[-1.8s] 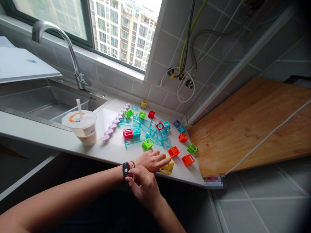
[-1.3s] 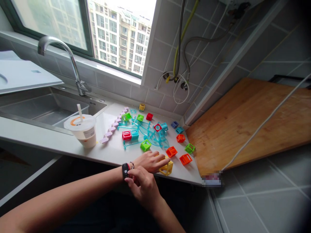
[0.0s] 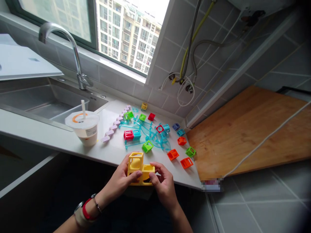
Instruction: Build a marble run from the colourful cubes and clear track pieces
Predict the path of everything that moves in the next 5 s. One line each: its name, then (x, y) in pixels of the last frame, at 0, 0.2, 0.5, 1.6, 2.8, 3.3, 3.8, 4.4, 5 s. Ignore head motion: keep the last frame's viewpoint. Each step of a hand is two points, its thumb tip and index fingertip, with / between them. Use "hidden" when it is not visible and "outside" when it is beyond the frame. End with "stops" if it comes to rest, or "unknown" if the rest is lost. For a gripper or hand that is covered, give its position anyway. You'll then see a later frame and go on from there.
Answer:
yellow joined cube block: (140, 170) (137, 171) (137, 172) (142, 169) (142, 170) (145, 172) (143, 174) (141, 175) (127, 166)
left hand: (141, 171)/(139, 153) (139, 174)/(137, 154) (138, 176)/(136, 156) (137, 168)/(138, 157) (138, 168)/(137, 157) (146, 173)/(146, 168) (146, 176)/(143, 171) (145, 176)/(142, 170) (129, 168)/(130, 161)
right hand: (151, 174)/(150, 165) (148, 174)/(147, 166) (147, 178)/(147, 168) (149, 181)/(147, 172) (150, 180)/(147, 173) (153, 177)/(148, 171) (152, 180)/(147, 173) (149, 182)/(144, 173) (153, 166)/(151, 159)

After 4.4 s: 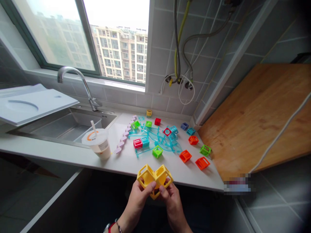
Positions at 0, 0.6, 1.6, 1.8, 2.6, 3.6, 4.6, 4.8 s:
yellow joined cube block: (155, 181) (137, 173) (137, 156) (137, 155) (135, 154) (138, 153) (142, 161) (142, 161)
single yellow cube: (149, 113) (149, 113) (148, 113) (148, 114) (152, 120) (145, 150) (150, 160) (149, 160)
left hand: (156, 181)/(154, 176) (140, 175)/(141, 168) (138, 163)/(137, 154) (138, 162)/(138, 153) (136, 158)/(136, 148) (141, 159)/(140, 149) (143, 169)/(143, 158) (143, 168)/(143, 157)
right hand: (161, 187)/(157, 179) (163, 170)/(161, 164) (148, 116)/(149, 116) (149, 116)/(150, 116) (155, 121)/(154, 120) (149, 159)/(149, 147) (147, 169)/(151, 154) (147, 169)/(151, 154)

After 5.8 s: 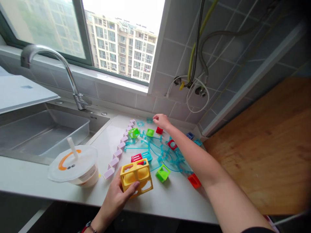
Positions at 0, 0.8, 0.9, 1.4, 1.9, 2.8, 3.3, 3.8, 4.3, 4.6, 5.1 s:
yellow joined cube block: (136, 179) (131, 172) (134, 173) (149, 194) (152, 197) (156, 200) (157, 197) (158, 194) (160, 187) (173, 186) (172, 185)
single yellow cube: (142, 169) (141, 167) (144, 168) (161, 187) (163, 192) (169, 196) (170, 193) (165, 186) (168, 184) (180, 185) (179, 183)
small clear teal track piece: (150, 120) (158, 120) (164, 142) (175, 204) (179, 203) (175, 202) (178, 204) (168, 201) (169, 198) (178, 199) (180, 197)
left hand: (138, 181)/(135, 168) (140, 178)/(133, 165) (141, 176)/(135, 161) (158, 198)/(152, 179) (161, 200)/(152, 179) (169, 206)/(156, 179) (169, 208)/(159, 183) (168, 210)/(158, 184) (167, 205)/(163, 182) (173, 208)/(169, 173) (152, 126)/(151, 122)
right hand: (156, 121)/(154, 121) (160, 125)/(159, 126) (166, 145)/(165, 147) (182, 211)/(176, 213) (185, 213)/(178, 212) (185, 214)/(176, 202) (186, 212)/(174, 208) (162, 207)/(164, 205) (167, 205)/(169, 181) (177, 199)/(176, 180) (178, 200)/(177, 180)

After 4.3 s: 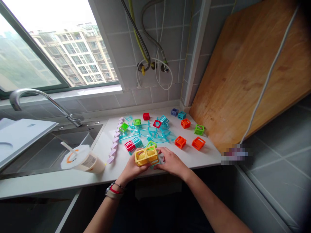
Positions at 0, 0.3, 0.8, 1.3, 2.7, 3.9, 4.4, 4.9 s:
yellow joined cube block: (146, 157) (155, 153) (157, 153) (155, 155) (161, 149) (158, 154) stops
single yellow cube: (152, 153) (161, 150) (162, 150) (161, 152) (166, 145) (163, 150) stops
small clear teal track piece: (157, 162) (163, 160) (166, 159) (163, 161) hidden (166, 160) stops
small clear teal curved track piece: (129, 119) (129, 119) (129, 118) (130, 118) (150, 165) (149, 163) (148, 162) (147, 161)
left hand: (151, 165)/(147, 153) (156, 165)/(150, 145) (132, 116)/(131, 114) (131, 116)/(129, 114) (150, 171)/(148, 159) (153, 165)/(149, 156) (152, 167)/(148, 155) (148, 167)/(145, 156)
right hand: (155, 166)/(155, 151) (160, 160)/(158, 148) (162, 161)/(162, 149) (162, 162)/(162, 150) (164, 160)/(167, 153) (162, 164)/(164, 157) stops

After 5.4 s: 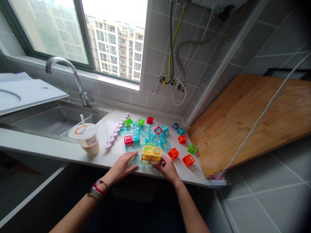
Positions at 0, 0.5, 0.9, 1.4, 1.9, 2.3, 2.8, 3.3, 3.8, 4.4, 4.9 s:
yellow joined cube block: (151, 155) (151, 156) (151, 155) (151, 155) (151, 155) (150, 154) (150, 155) (151, 155) (150, 154) (156, 139) (166, 109)
single yellow cube: (156, 153) (156, 153) (156, 153) (157, 153) (156, 153) (156, 152) (156, 153) (156, 153) (156, 152) (162, 136) (170, 107)
small clear teal track piece: (156, 164) (157, 164) (156, 164) (156, 164) (156, 164) (157, 163) (158, 162) (158, 162) (160, 160) (165, 147) (171, 116)
small clear teal curved track piece: (139, 160) (140, 159) (140, 160) (140, 160) (140, 159) (140, 158) (140, 158) (139, 158) (140, 157) (145, 142) (159, 112)
left hand: (138, 166)/(140, 153) (137, 164)/(139, 154) (138, 164)/(140, 155) (137, 164)/(140, 155) (146, 165)/(147, 147) (146, 165)/(148, 152) (146, 166)/(148, 153) (146, 165)/(148, 151) (145, 164)/(148, 151) (151, 151)/(154, 142) (163, 117)/(163, 113)
right hand: (153, 166)/(155, 157) (154, 166)/(156, 155) (154, 165)/(155, 154) (154, 165)/(156, 154) (154, 167)/(156, 154) (154, 167)/(157, 150) (157, 167)/(158, 151) (159, 168)/(160, 153) (154, 167)/(155, 156) (161, 152)/(161, 143) (168, 118)/(168, 115)

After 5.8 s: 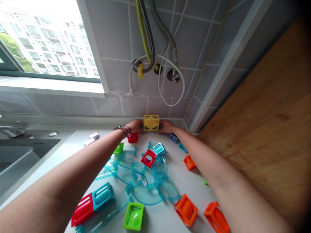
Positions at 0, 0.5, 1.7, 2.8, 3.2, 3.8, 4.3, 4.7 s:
green cube: (134, 216) (134, 216) (131, 226) outside outside (152, 232) (150, 231) (153, 231)
joined red and teal cubes: (93, 204) (93, 204) (93, 204) (93, 204) (93, 204) (93, 204) (99, 205) (99, 187)
left hand: (144, 133)/(147, 127) (143, 133)/(144, 126) outside/(134, 227) outside outside outside/(136, 230) outside/(103, 223) (98, 210)/(99, 184)
right hand: (158, 134)/(155, 127) (160, 134)/(157, 127) outside outside/(150, 218) outside/(148, 222) outside/(153, 226) outside/(154, 229) outside/(158, 232)

